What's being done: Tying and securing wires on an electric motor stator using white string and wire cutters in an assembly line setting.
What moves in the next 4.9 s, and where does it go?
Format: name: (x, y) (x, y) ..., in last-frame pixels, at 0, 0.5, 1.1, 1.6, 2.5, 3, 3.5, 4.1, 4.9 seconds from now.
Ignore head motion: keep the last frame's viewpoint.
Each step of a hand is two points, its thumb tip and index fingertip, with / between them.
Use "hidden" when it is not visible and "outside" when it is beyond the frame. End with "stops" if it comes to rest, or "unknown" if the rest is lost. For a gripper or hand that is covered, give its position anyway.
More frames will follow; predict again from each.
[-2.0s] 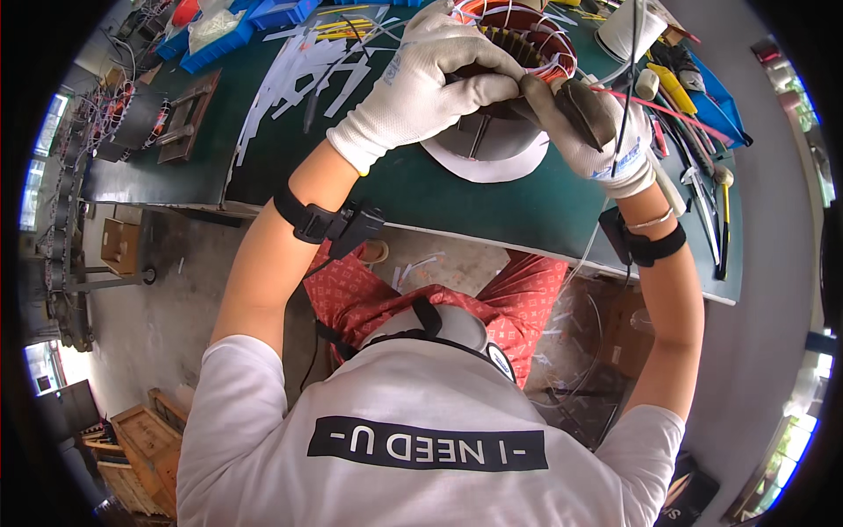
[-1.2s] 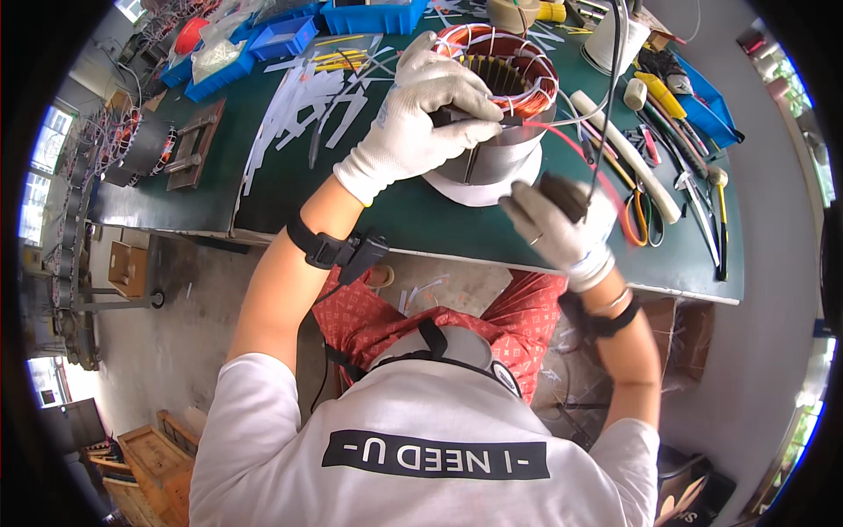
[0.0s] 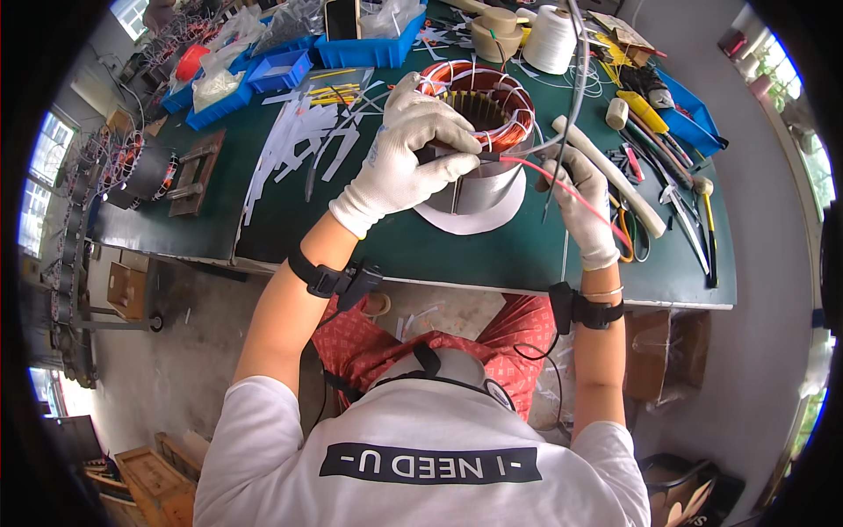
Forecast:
flat dark brown hand tool: (548, 177) hidden hidden (591, 176) (615, 121) (563, 159) (544, 133) (557, 134) (542, 157)
gray insulating sleeve with thin wires: hidden (550, 63) (552, 107) (552, 107) (583, 126) (494, 184) hidden hidden hidden
right hand: (546, 161)/(540, 153) (561, 135)/(558, 114) (565, 167)/(549, 174) (562, 174)/(573, 183) (563, 135)/(566, 128) (544, 172)/(526, 155) (531, 166)/(516, 144) (519, 163)/(516, 147) (494, 164)/(493, 141)

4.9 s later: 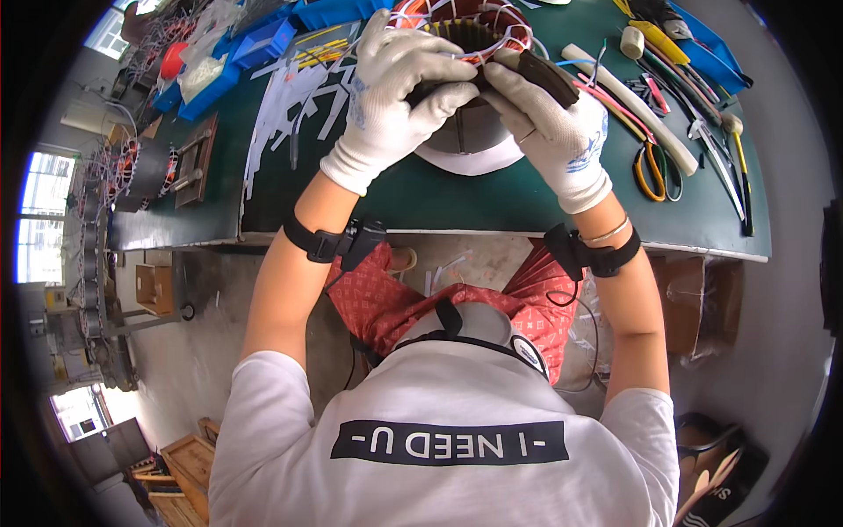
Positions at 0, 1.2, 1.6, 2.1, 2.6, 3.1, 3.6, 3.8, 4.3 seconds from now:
motor stator with copper windings and lead wires: (465, 74) (450, 67) (451, 67) (455, 62) (453, 63) (458, 60) (451, 64) stops
flat dark brown hand tool: (547, 78) (554, 86) (555, 86) (549, 81) (546, 76) (548, 73) (558, 76) (549, 65) (554, 62)
gray insulating sleeve with thin wires: hidden hidden (308, 145) (409, 125) (428, 125) (447, 112) (401, 150) (323, 139) (445, 138)
left hand: (473, 98)/(465, 70) (291, 131)/(281, 77) (320, 140)/(319, 108) (432, 140)/(444, 124) (448, 120)/(445, 101) (476, 123)/(464, 102) (432, 136)/(409, 126) (360, 126)/(356, 128) (470, 128)/(459, 118)
right hand: (493, 91)/(485, 64) (513, 83)/(495, 61) (510, 85)/(493, 60) (506, 86)/(486, 63) (497, 90)/(482, 62) (498, 92)/(488, 63) (503, 96)/(495, 67) (502, 90)/(497, 63) (512, 88)/(511, 60)

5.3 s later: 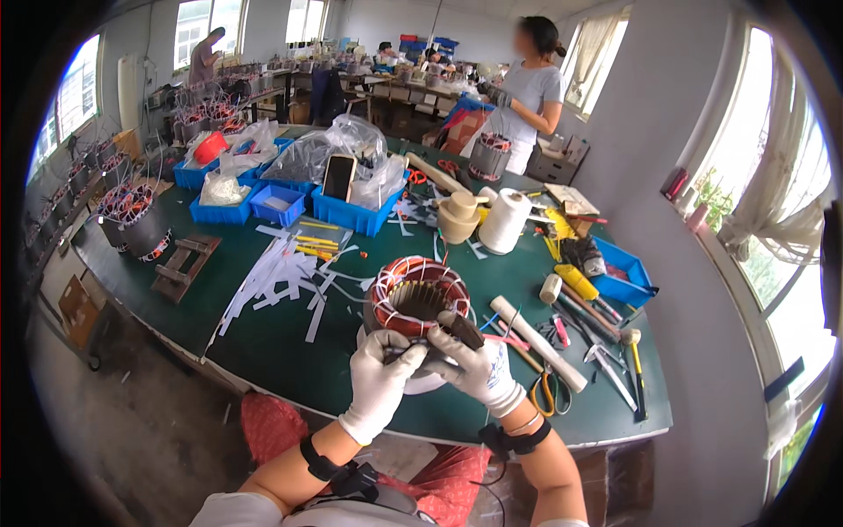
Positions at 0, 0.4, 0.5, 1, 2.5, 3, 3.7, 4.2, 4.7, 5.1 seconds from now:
flat dark brown hand tool: (465, 331) (466, 328) (466, 329) (465, 328) (460, 329) (461, 330) (478, 339) (473, 361) (468, 381) (440, 374)
gray insulating sleeve with thin wires: (399, 350) (410, 349) (410, 348) (413, 350) (407, 331) hidden hidden (445, 347) (451, 345) (455, 344)
left hand: (419, 346)/(407, 351) (417, 359)/(408, 346) (405, 360)/(398, 344) (398, 360)/(393, 349) (407, 347)/(427, 306) (411, 340)/(413, 328) (413, 344)/(420, 340) (427, 349)/(438, 347) (434, 344)/(439, 338) (437, 346)/(444, 340)
right hand: (427, 366)/(430, 328) (443, 348)/(429, 325) (442, 347)/(429, 325) (441, 344)/(426, 326) (436, 342)/(420, 322) (446, 340)/(419, 322) (447, 355)/(441, 332) (603, 448)/(615, 434) (446, 387)/(439, 377) (422, 383)/(414, 366)

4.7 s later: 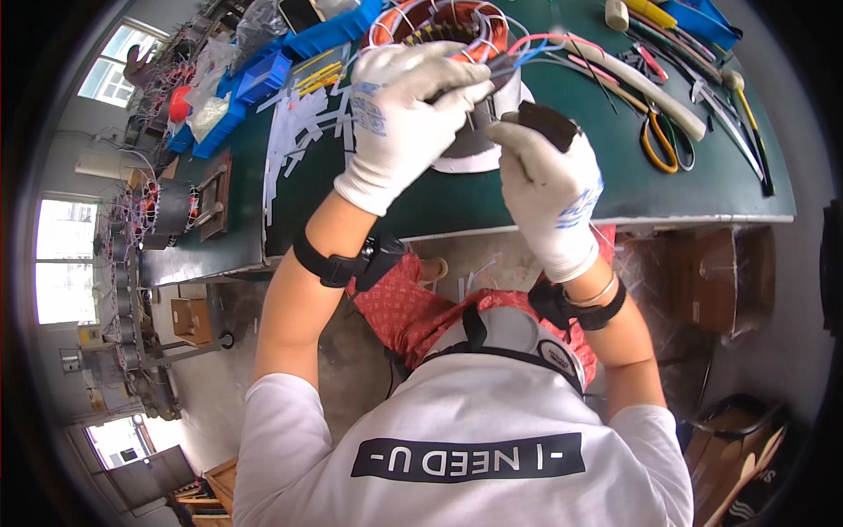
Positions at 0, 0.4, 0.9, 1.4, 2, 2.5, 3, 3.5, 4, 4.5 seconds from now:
flat dark brown hand tool: (547, 125) (502, 128) (557, 60) (604, 162) (624, 237) hidden hidden hidden hidden hidden
white binding string: hidden hidden hidden (524, 182) (581, 152) (577, 198) (548, 186) (585, 233) (493, 136) (487, 212)
gray insulating sleeve with thin wires: (498, 82) (509, 83) hidden hidden hidden (518, 77) (511, 85) (510, 86) (504, 87) (490, 127)
left hand: (474, 89)/(475, 77) (477, 89)/(482, 77) (479, 98)/(488, 84) (490, 97)/(482, 89) (490, 94)/(485, 80) (484, 95)/(488, 86) (473, 99)/(480, 88) (470, 101)/(480, 87) (475, 98)/(470, 88) (465, 145)/(440, 135)
right hand: (518, 144)/(500, 131) (484, 151)/(459, 129) (487, 117)/(494, 68) (503, 132)/(468, 76) (634, 274)/(626, 252) (654, 335)/(663, 324) (576, 254)/(574, 269) (638, 372)/(642, 370) (505, 167)/(495, 161) (499, 299)/(487, 286)

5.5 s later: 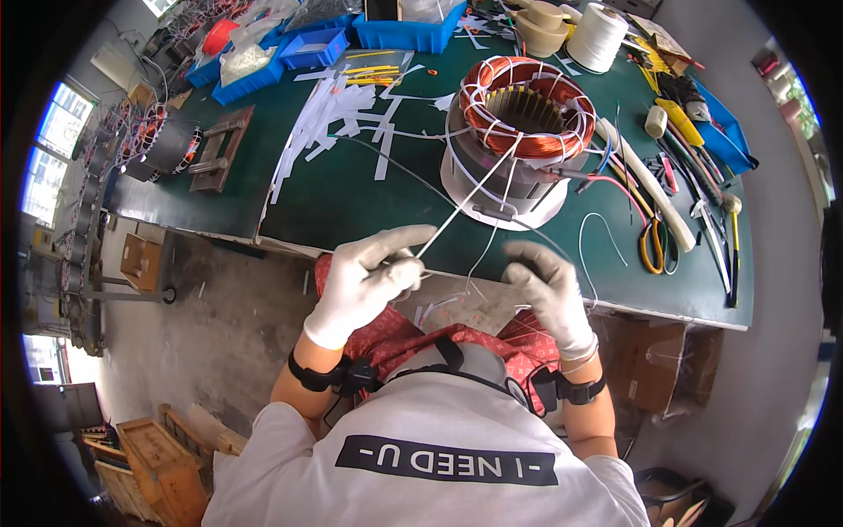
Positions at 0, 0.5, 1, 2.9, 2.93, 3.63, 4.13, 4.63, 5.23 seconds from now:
white binding string: (464, 204) (445, 220) (479, 218) (507, 168) (508, 168) (507, 185) (502, 187) (508, 179) (507, 206)
gray insulating sleeve with thin wires: (497, 213) (497, 213) (527, 225) (517, 188) (518, 191) (529, 194) stops
left hand: (415, 262)/(431, 232) (361, 300)/(367, 300) (383, 282)/(390, 267) (480, 212)/(494, 206) (481, 211)/(491, 206) (491, 210)/(499, 212) (492, 212)/(487, 199) (480, 223)/(500, 214) (494, 209)/(497, 215)
right hand: (510, 268)/(505, 253) (514, 257)/(507, 240) (501, 257)/(503, 235) (512, 199)/(502, 208) (512, 202)/(502, 211) (521, 218)/(519, 210) (518, 213)/(509, 211) (514, 209)/(504, 218) (518, 218)/(509, 210)

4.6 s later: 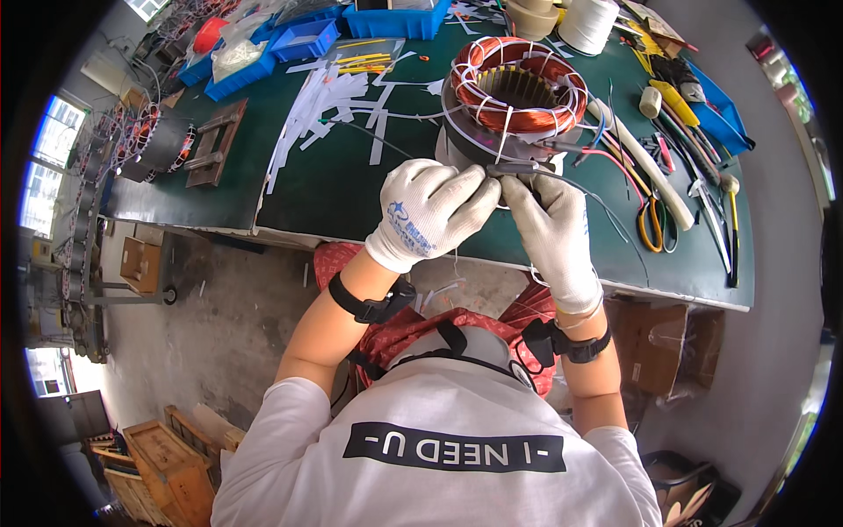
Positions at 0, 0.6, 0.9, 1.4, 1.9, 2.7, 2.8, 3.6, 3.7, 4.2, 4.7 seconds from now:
white binding string: (502, 154) (501, 181) (501, 175) (506, 187) (501, 199) (507, 184) (507, 184) (564, 254) (548, 250) (519, 177) (559, 166)
gray insulating sleeve with thin wires: (514, 169) (519, 172) (517, 169) (515, 162) (507, 178) (563, 156) stops
left hand: (476, 201)/(495, 190) (490, 187)/(492, 193) (492, 184)/(501, 187) (501, 179)/(505, 187) (496, 181)/(504, 191) (474, 149)/(478, 102) (480, 147)/(489, 92) (504, 145)/(534, 104) (507, 144)/(539, 106) (509, 142)/(524, 104) (509, 148)/(540, 122)
right hand: (509, 186)/(500, 195) (514, 194)/(504, 187) (511, 193)/(502, 190) (515, 190)/(519, 184) (512, 224)/(508, 218) (619, 167)/(597, 157) (620, 167)/(597, 157) (570, 379)/(553, 366) (558, 348)/(547, 343) (506, 209)/(497, 187) (555, 206)/(537, 198)

